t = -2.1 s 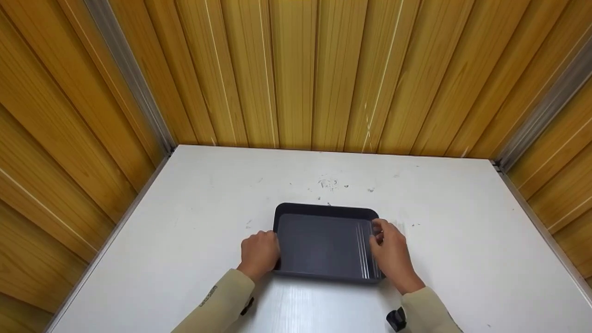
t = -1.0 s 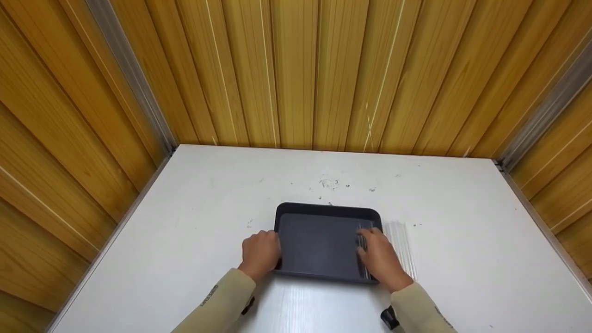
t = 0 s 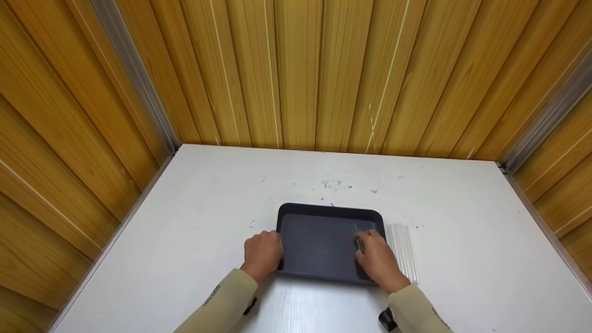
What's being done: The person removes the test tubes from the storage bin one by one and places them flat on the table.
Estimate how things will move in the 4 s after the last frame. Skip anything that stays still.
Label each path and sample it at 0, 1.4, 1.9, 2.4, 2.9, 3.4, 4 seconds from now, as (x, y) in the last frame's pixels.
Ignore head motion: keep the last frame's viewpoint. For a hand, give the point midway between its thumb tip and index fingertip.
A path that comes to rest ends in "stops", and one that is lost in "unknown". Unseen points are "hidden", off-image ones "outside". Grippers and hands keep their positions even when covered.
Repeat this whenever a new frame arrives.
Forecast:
right hand: (360, 247) (361, 241) (363, 241) (365, 240) (367, 238) stops

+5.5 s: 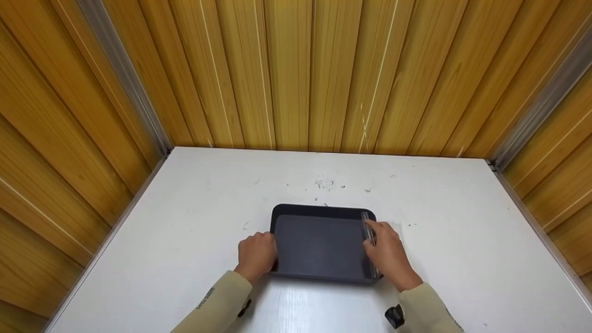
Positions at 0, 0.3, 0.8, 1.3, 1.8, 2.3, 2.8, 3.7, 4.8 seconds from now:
clear glass test tube: (370, 245) (371, 245) (374, 245) (376, 244) (381, 244) (385, 245) (390, 247) (405, 249) (410, 253)
right hand: (370, 232) (371, 233) (374, 232) (377, 232) (381, 232) (385, 234) (391, 234) (407, 236) (414, 241)

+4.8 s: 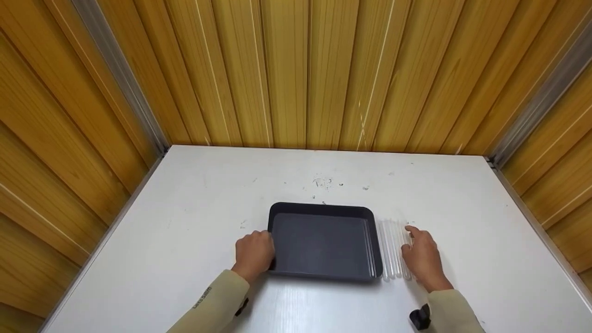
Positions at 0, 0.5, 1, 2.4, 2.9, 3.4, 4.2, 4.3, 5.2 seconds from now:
clear glass test tube: (370, 249) (370, 249) (370, 249) (370, 249) (370, 249) (363, 249) (356, 248) stops
right hand: (412, 239) (411, 240) (401, 234) (372, 231) (363, 233) (359, 241) (355, 249) (355, 250) (355, 243)

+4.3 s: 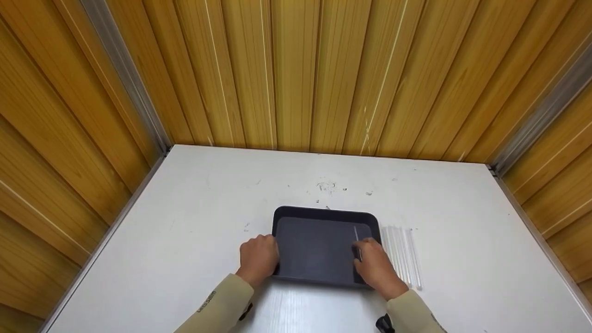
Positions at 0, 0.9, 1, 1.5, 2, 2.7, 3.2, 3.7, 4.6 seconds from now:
clear glass test tube: (360, 253) (361, 251) (361, 251) (364, 249) (367, 248) (374, 248) (381, 249) (385, 249) (392, 250)
right hand: (359, 256) (359, 249) (359, 249) (361, 247) (365, 245) (371, 244) (377, 245) (382, 244) (390, 245)

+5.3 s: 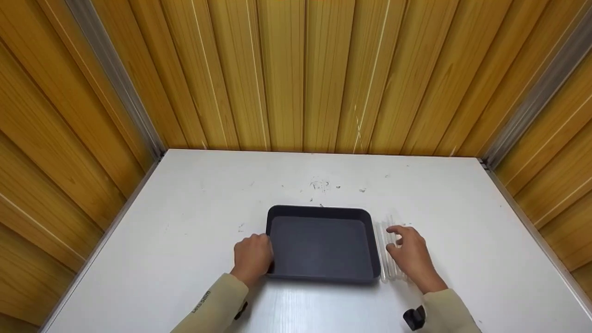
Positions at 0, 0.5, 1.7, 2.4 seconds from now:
clear glass test tube: (397, 244) (403, 245) (412, 251) (412, 253)
right hand: (394, 241) (400, 242) (410, 246) (415, 249)

